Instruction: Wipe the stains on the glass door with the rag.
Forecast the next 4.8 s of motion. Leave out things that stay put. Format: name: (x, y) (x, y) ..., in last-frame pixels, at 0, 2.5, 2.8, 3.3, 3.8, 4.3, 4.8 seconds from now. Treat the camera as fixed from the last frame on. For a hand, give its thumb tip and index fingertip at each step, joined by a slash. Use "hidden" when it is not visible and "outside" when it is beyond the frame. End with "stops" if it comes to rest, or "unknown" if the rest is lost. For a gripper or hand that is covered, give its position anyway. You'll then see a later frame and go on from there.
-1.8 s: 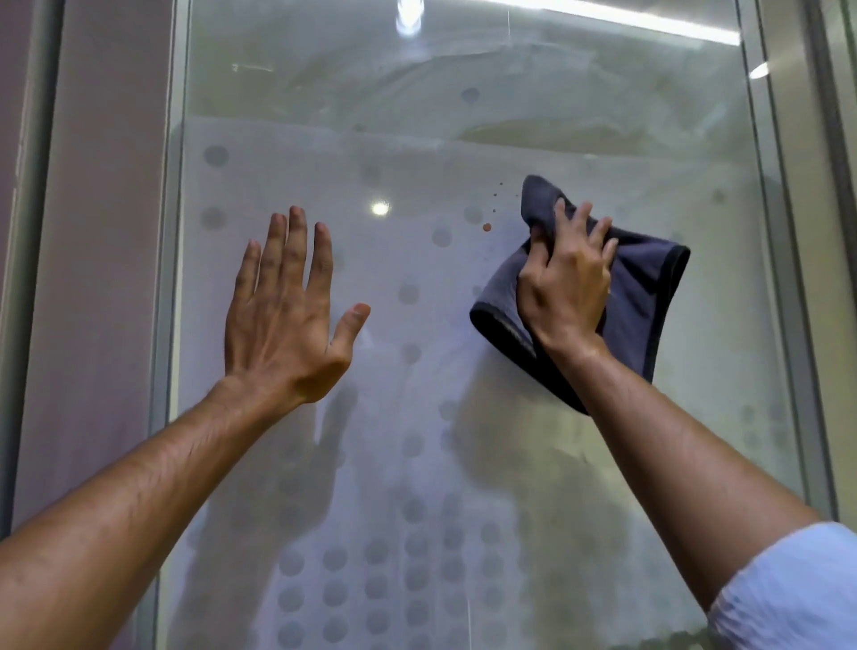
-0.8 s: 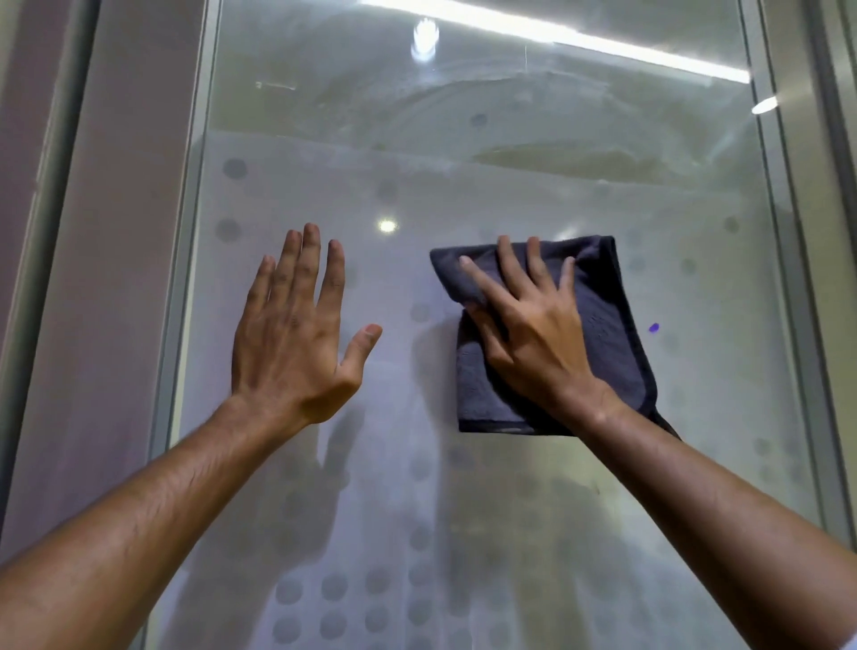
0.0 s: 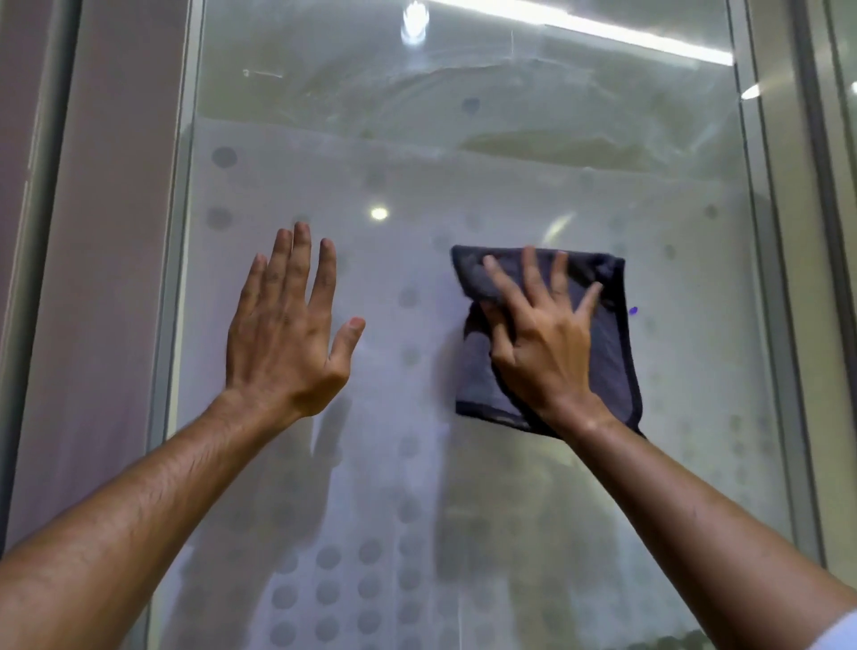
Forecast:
dark gray rag: (549, 339) (718, 339) (661, 403) (627, 435) (566, 433) (545, 425) (531, 468)
left hand: (356, 318)/(318, 233) (387, 319)/(345, 249) (390, 327)/(345, 249) (394, 330)/(345, 248) (378, 353)/(339, 267) (353, 385)/(307, 298) (353, 385)/(308, 298)
right hand: (491, 306)/(492, 261) (685, 288)/(690, 261) (602, 371)/(602, 325) (573, 415)/(558, 364) (496, 415)/(481, 367) (478, 390)/(464, 345) (450, 433)/(466, 364)

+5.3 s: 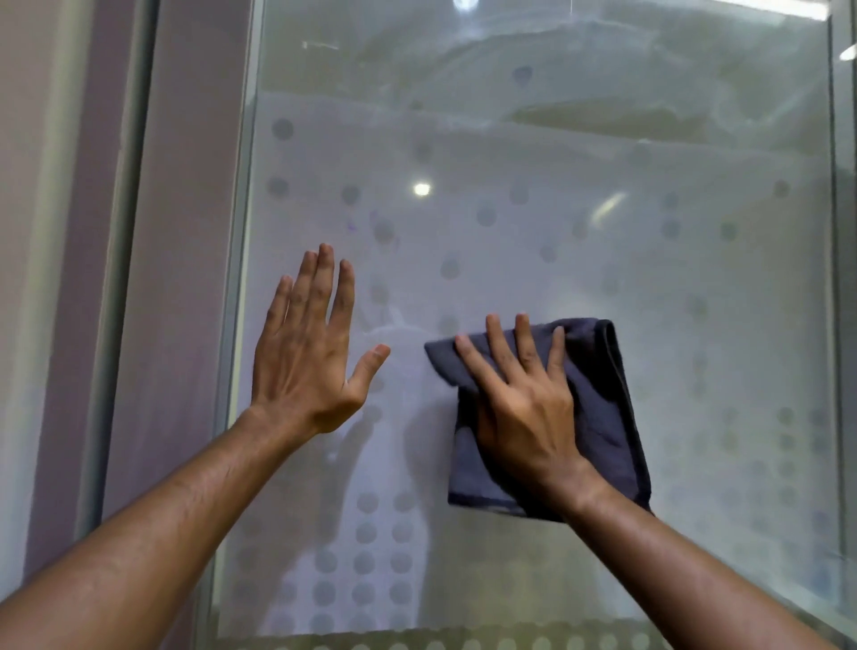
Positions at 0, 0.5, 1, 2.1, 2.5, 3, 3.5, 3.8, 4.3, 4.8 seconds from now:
dark gray rag: (542, 418) (472, 267) (451, 265) (459, 341) (566, 381) (531, 392) (495, 375) (480, 334) (675, 418) (654, 376)
left hand: (380, 342)/(337, 258) (371, 339)/(327, 257) (365, 341)/(324, 257) (364, 363)/(319, 273) (369, 361)/(320, 275) (371, 361)/(319, 275) (367, 370)/(298, 275) (366, 373)/(302, 280) (411, 382)/(361, 283) (412, 380)/(363, 284)
right hand: (478, 373)/(467, 324) (406, 224)/(395, 176) (383, 241)/(364, 206) (402, 314)/(380, 271) (513, 332)/(523, 278) (474, 347)/(461, 303) (438, 334)/(423, 292) (420, 297)/(416, 248) (639, 356)/(662, 310) (608, 327)/(615, 267)

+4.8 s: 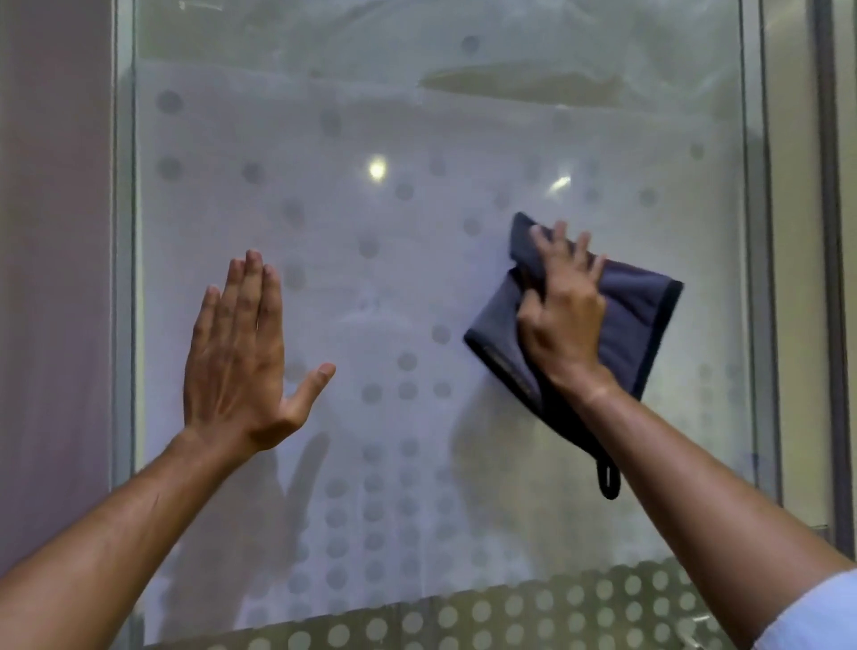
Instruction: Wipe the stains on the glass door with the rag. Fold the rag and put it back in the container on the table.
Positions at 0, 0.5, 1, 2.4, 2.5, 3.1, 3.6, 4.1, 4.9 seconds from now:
dark gray rag: (573, 342) (531, 382) (537, 385) (548, 459) (552, 494) outside outside hidden hidden
left hand: (328, 363)/(267, 266) (453, 312)/(417, 250) (474, 288)/(463, 247) (490, 351)/(476, 312) (494, 378)/(480, 338) (606, 606)/(587, 577) outside outside unknown
right hand: (528, 297)/(534, 235) (464, 344)/(479, 276) (550, 323)/(537, 256) (576, 385)/(603, 377) (586, 416)/(613, 403) outside outside unknown

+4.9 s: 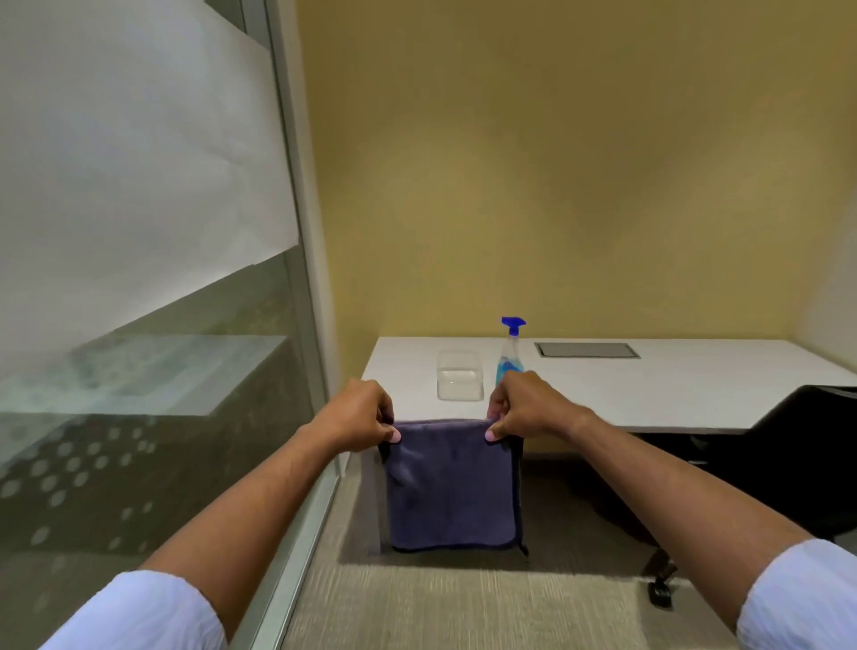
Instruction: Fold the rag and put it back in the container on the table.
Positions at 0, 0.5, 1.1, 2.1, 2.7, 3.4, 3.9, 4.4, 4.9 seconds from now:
dark gray rag: (453, 484) (446, 408) (468, 357) (455, 319) (461, 301) (460, 294) (464, 296) (459, 285) (450, 288)
left hand: (400, 435)/(391, 424) (410, 367)/(405, 359) (438, 328)/(433, 322) (441, 287)/(446, 286) (456, 273)/(458, 269) (454, 270)/(456, 265) (453, 270)/(451, 269) (446, 254)/(444, 256) (424, 268)/(426, 265)
right hand: (485, 439)/(490, 425) (471, 372)/(477, 365) (490, 332)/(492, 325) (471, 292)/(461, 289) (467, 273)/(470, 270) (457, 277)/(455, 268) (460, 276)/(459, 263) (458, 292)/(458, 279) (460, 293)/(464, 292)

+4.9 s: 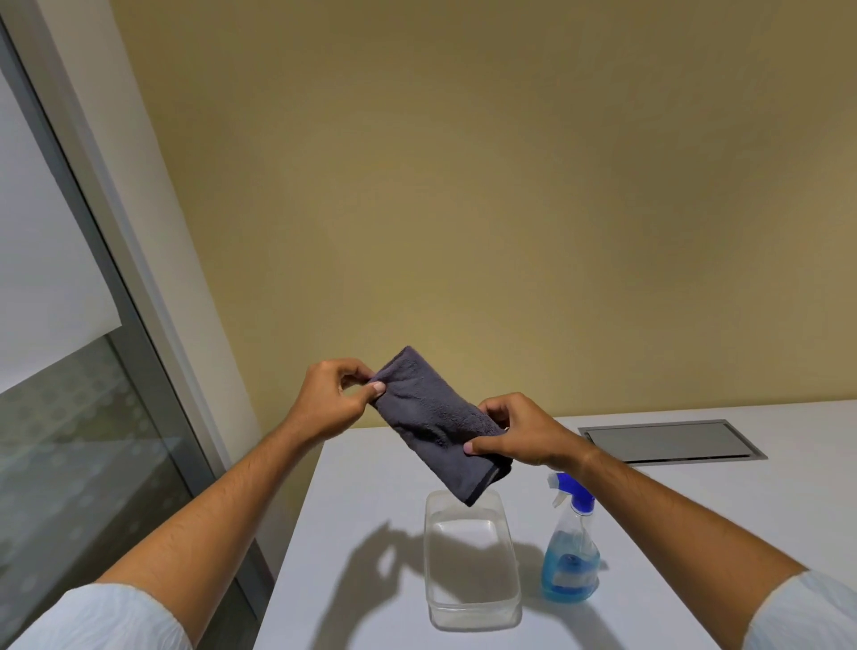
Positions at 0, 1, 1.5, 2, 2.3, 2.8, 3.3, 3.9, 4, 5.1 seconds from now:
dark gray rag: (441, 423) (447, 476) (445, 507) (455, 499) (467, 492) (466, 508) (468, 518) stops
left hand: (377, 390)/(381, 386) (399, 461)/(399, 451) (405, 489)/(399, 482) (434, 490)/(428, 491) (448, 486)/(442, 485) (438, 500)/(434, 502) (454, 515)/(437, 477) (465, 552)/(453, 503) (472, 557)/(461, 510) (566, 561)/(552, 537)
right hand: (467, 451)/(474, 439) (470, 475)/(487, 458) (479, 493)/(484, 489) (486, 491)/(491, 500) (492, 483)/(497, 492) (486, 498)/(496, 503) (476, 509)/(498, 481) (481, 545)/(507, 512) (490, 556)/(515, 527) (582, 564)/(583, 533)

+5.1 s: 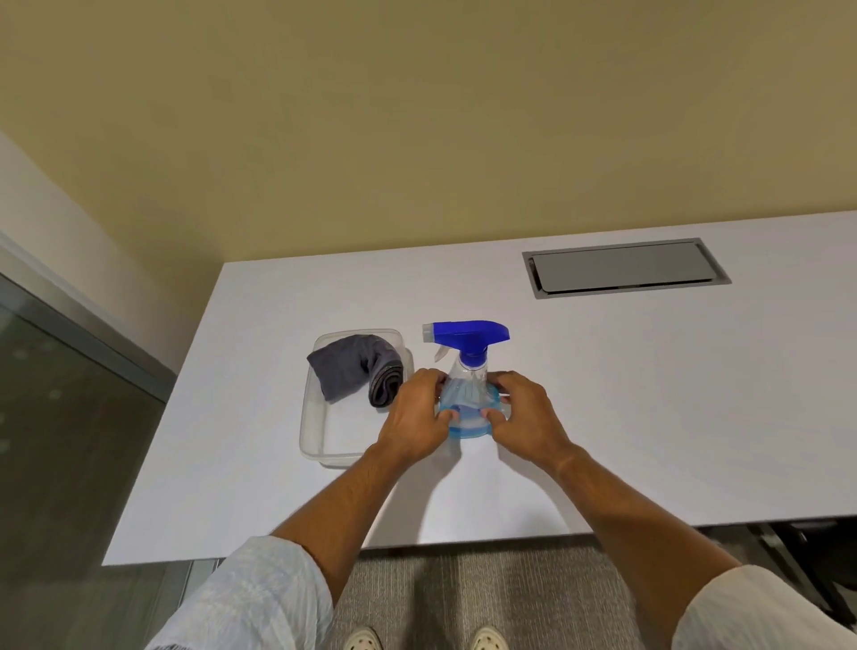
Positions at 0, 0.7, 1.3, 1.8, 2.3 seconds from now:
blue spray bottle: (469, 387) (448, 351) (333, 358) (338, 403) (337, 403)
left hand: (457, 410)/(447, 385) (432, 376)/(421, 341) (323, 392)/(311, 353) (327, 424)/(318, 392) (326, 424)/(317, 393)
right hand: (476, 412)/(486, 378) (456, 381)/(466, 345) (345, 392)/(357, 352) (354, 429)/(363, 389) (351, 431)/(361, 390)

